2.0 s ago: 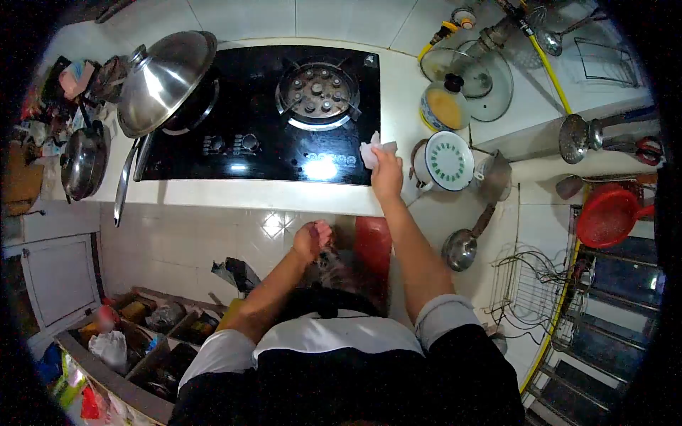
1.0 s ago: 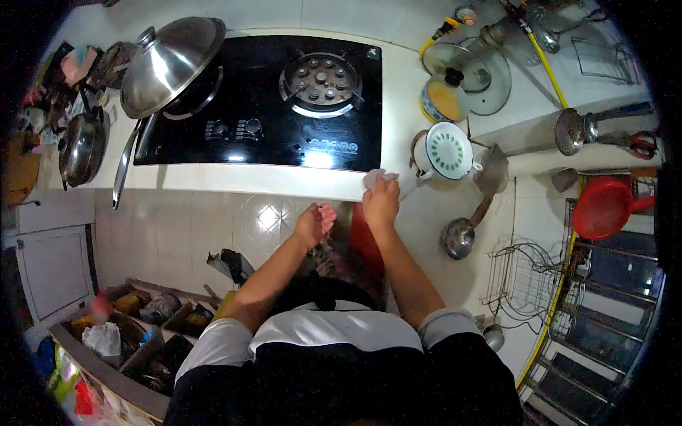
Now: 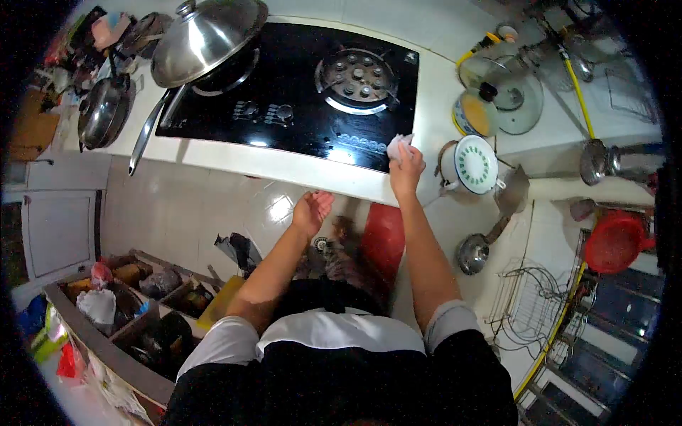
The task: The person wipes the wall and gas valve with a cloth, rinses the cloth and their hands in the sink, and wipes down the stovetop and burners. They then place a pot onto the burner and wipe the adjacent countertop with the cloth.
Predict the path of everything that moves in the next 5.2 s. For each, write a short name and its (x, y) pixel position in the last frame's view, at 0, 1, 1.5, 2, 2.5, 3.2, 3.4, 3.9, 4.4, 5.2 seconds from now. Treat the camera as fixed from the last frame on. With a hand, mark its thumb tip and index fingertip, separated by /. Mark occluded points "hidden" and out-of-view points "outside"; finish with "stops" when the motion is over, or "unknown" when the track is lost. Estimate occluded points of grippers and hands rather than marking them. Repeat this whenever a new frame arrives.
pale pink cloth: (400, 147) (284, 154) (243, 209) (254, 180) (250, 195) (226, 150) (210, 151) (155, 151) (134, 133) (130, 96)
left hand: (307, 192)/(322, 192) (256, 195)/(272, 190) (213, 203)/(233, 194) (233, 318)/(241, 310) (291, 375)/(289, 381) (261, 315)/(246, 311) (223, 299)/(211, 291) (150, 285)/(145, 275) (121, 250)/(119, 238) (77, 158)/(77, 152)
right hand: (395, 162)/(401, 141) (293, 170)/(281, 152) (244, 201)/(236, 197) (250, 175)/(243, 175) (248, 191)/(240, 192) (239, 174)/(219, 160) (222, 172)/(202, 157) (154, 167)/(148, 149) (131, 149)/(128, 132) (126, 86)/(134, 85)

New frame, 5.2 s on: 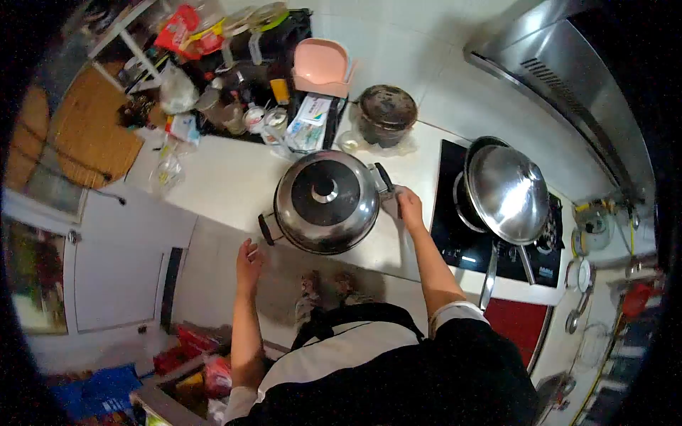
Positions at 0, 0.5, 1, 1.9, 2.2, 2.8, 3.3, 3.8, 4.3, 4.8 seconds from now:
pale pink cloth: (399, 202) (387, 206) (420, 224) (444, 265) (477, 268) (496, 267) (495, 266) (536, 276) (560, 283) (562, 279)
lidded steel pot with two black handles: (326, 201) (328, 202) (367, 208) (378, 207) stops
long-handled wok with domed steel lid: (506, 191) (506, 191) (506, 191) (506, 191) (506, 191) (507, 193) (509, 195) (545, 208) (569, 231) (568, 226)
left hand: (264, 252)/(253, 237) (278, 223)/(271, 224) (313, 218)/(302, 219) (401, 288)/(412, 263) (468, 263)/(473, 258) (501, 266)/(498, 264) (497, 274)/(498, 270) (538, 286)/(538, 282) (560, 292)/(561, 290) (563, 286)/(564, 282)
right hand: (399, 188)/(396, 187) (384, 188)/(384, 188) (422, 207)/(423, 206) (444, 264)/(457, 249) (490, 303)/(502, 285) (475, 288)/(478, 281) (476, 288)/(478, 281) (512, 295)/(514, 286) (540, 298)/(541, 296) (542, 295)/(541, 291)

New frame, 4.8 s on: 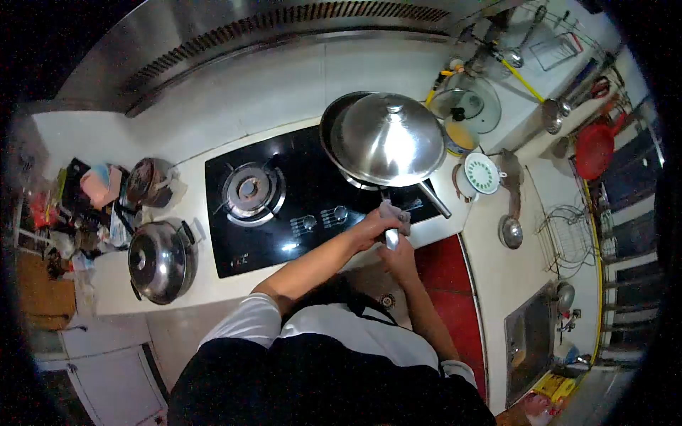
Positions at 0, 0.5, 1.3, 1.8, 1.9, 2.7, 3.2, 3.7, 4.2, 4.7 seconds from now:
pale pink cloth: (395, 214) (363, 234) (218, 212) (223, 210) (224, 212) (231, 183) (273, 150) (230, 137) (257, 164) (231, 190)
black burner grate: (252, 192) (252, 192) (252, 192) (252, 192) (255, 192) (255, 176) (299, 144) stops
left hand: (400, 223)/(404, 215) (356, 223)/(367, 224) (220, 215)/(211, 207) (225, 222)/(210, 205) (221, 220)/(212, 205) (223, 188)/(222, 183) (263, 150)/(263, 145) (223, 132)/(227, 127) (251, 161)/(258, 157) (223, 195)/(225, 188)
right hand: (380, 248)/(386, 240) (386, 243)/(385, 244) (336, 270)/(334, 261) (331, 263)/(328, 251) (333, 263)/(330, 252) (337, 271)/(335, 263) (358, 289)/(360, 281) (354, 300)/(357, 293) (346, 303)/(348, 296) (346, 289)/(348, 281)

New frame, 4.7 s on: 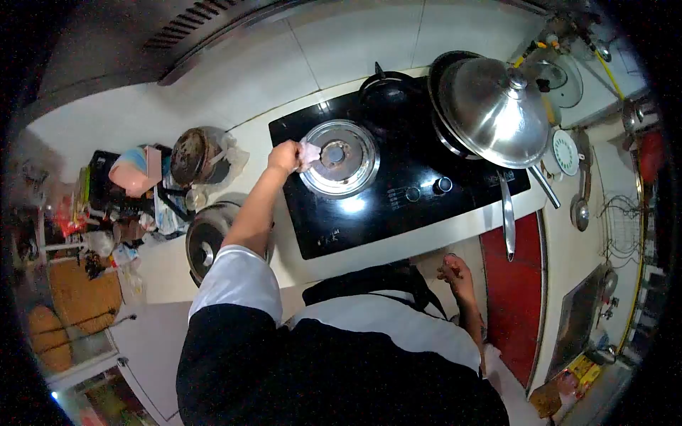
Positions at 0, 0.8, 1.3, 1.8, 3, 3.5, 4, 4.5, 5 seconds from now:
pale pink cloth: (308, 155) (377, 183) (341, 118) (365, 139) (371, 167) (323, 194) (302, 174) (372, 193) (298, 170)
left hand: (299, 162)/(300, 154) (359, 181)/(360, 180) (360, 124)/(356, 126) (385, 153)/(380, 151) (378, 182)/(374, 167) (321, 204)/(320, 202) (305, 186)/(304, 175) (377, 203)/(373, 196) (297, 176)/(295, 174)
right hand: (444, 265)/(445, 256) (448, 244)/(446, 233) (462, 270)/(462, 261) (461, 256)/(460, 246) (459, 252)/(456, 239) (457, 251)/(455, 241) (441, 245)/(438, 234) (420, 243)/(414, 233) (437, 248)/(433, 238)

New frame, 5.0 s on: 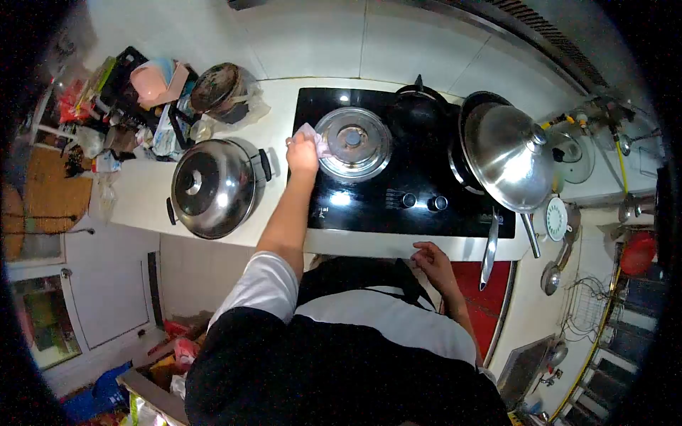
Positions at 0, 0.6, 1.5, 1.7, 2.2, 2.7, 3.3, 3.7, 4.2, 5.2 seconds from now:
pale pink cloth: (312, 140) (340, 107) (302, 96) (296, 113) (294, 185) (392, 174) (408, 240) (360, 193) (316, 175) (321, 158)
left hand: (309, 145)/(308, 142) (332, 107)/(341, 104) (301, 95)/(302, 94) (300, 115)/(296, 116) (304, 190)/(294, 185) (388, 187)/(398, 178) (407, 249)/(412, 242) (367, 205)/(365, 192) (320, 183)/(319, 169) (320, 163)/(328, 156)
right hand: (417, 257)/(416, 246) (403, 269)/(405, 259) (389, 267)/(391, 257) (399, 265)/(399, 255) (421, 279)/(421, 269) (435, 281)/(435, 271) (433, 274)/(431, 264) (425, 280)/(424, 270) (430, 283)/(429, 274) (400, 266)/(403, 256)

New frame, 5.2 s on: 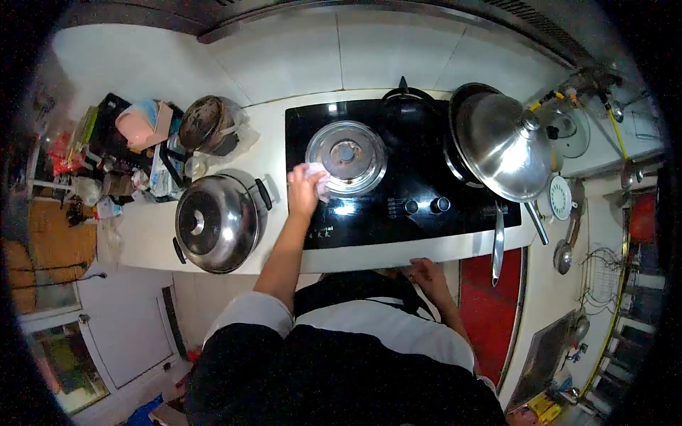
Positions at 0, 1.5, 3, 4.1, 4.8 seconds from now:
pale pink cloth: (318, 178) (373, 127) (311, 152) (381, 115) (326, 155)
black burner grate: (409, 115) (409, 115) (409, 115) (409, 118) (354, 156)
left hand: (318, 183)/(324, 175) (364, 129)/(367, 121) (315, 157)/(317, 151) (372, 118)/(373, 109) (319, 162)/(314, 152)
right hand: (412, 273)/(413, 262) (416, 303)/(419, 294) (424, 286)/(426, 275) (421, 300)/(424, 290) (415, 277)/(416, 267)

